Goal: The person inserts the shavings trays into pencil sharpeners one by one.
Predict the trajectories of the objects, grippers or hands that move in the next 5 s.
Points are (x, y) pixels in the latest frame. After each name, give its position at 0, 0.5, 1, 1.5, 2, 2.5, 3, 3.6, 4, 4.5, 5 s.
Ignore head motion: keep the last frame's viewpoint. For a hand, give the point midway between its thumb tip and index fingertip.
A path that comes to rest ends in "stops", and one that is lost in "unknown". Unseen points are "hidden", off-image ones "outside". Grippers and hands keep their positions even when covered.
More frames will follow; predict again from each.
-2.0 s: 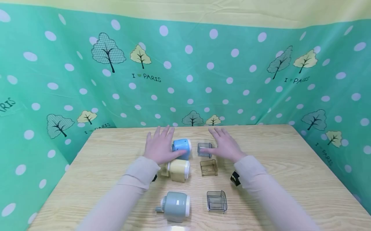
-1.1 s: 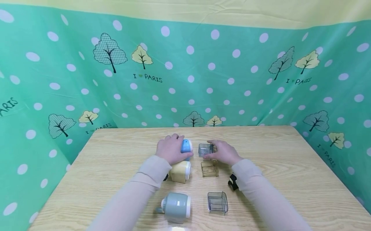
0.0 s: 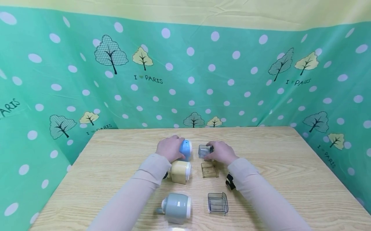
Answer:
clear blue-gray shavings tray: (205, 151) (205, 151) (205, 151) (202, 152) (201, 152) (199, 152) (196, 153) stops
right hand: (203, 153) (204, 152) (203, 152) (201, 152) (200, 153) (197, 154) (194, 155) (192, 155) (191, 155) stops

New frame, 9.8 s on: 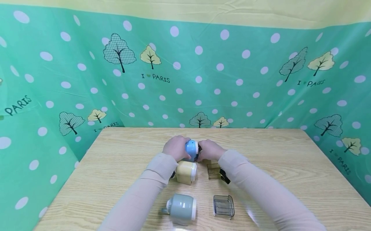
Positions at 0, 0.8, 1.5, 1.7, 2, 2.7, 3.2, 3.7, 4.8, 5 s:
left hand: (189, 150) (189, 150) (189, 150) (189, 150) (189, 150) (189, 149) (188, 147) (192, 146) (189, 162) (187, 165)
right hand: (194, 157) (194, 157) (193, 156) (193, 156) (193, 156) (193, 156) (193, 156) (197, 151) (206, 163) (209, 167)

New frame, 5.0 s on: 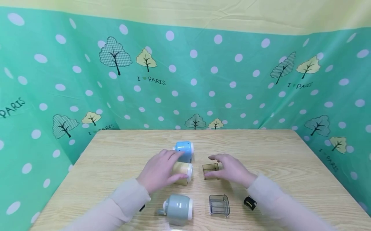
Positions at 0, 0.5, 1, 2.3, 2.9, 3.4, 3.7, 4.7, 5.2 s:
left hand: (183, 165) (182, 168) (183, 169) (186, 173) (185, 177) stops
right hand: (205, 167) (210, 170) (211, 172) (211, 173) (211, 173) (212, 174) (212, 174) (209, 175) (206, 176)

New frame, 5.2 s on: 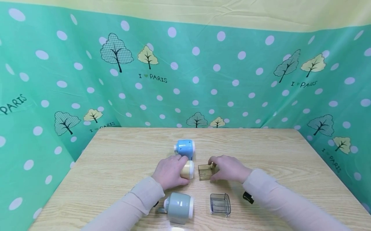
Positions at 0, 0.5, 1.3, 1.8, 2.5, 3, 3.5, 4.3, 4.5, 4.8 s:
clear amber shavings tray: (207, 172) (204, 172) (200, 173) (198, 173) (197, 174) stops
right hand: (208, 175) (205, 176) (202, 176) (200, 177) (198, 177) (197, 177) (195, 177) (193, 178) stops

